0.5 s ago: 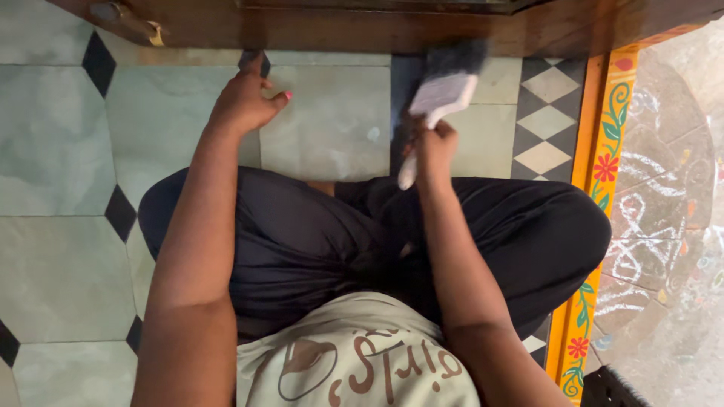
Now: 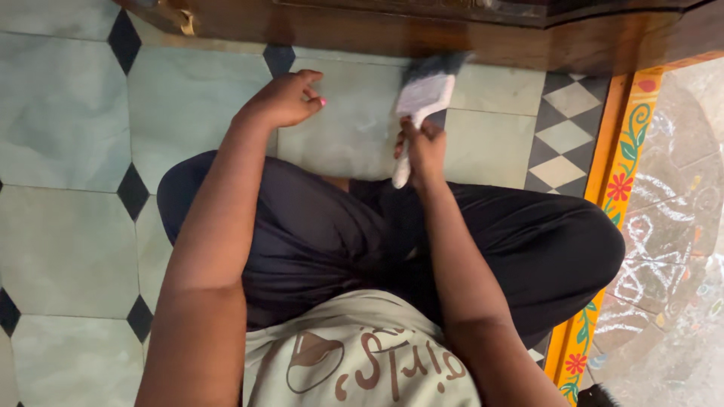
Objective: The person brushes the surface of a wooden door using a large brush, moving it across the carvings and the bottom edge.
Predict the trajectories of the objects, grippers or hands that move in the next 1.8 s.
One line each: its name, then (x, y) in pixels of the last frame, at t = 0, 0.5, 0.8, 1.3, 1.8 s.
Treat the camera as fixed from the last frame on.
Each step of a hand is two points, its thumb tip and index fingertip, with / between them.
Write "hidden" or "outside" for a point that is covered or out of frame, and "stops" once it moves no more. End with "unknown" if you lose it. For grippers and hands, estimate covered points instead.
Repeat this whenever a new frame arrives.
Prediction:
white brush with black bristles: (425, 97) (417, 111) (411, 111) (382, 109) (368, 96)
left hand: (323, 104)/(317, 74) (367, 122)/(359, 108) (407, 135)/(384, 112) (392, 136)/(358, 110) (360, 118)/(353, 95)
right hand: (405, 121)/(401, 126) (396, 135)/(393, 138) (393, 143)/(389, 145) (367, 155)/(372, 148) (354, 163)/(366, 127)

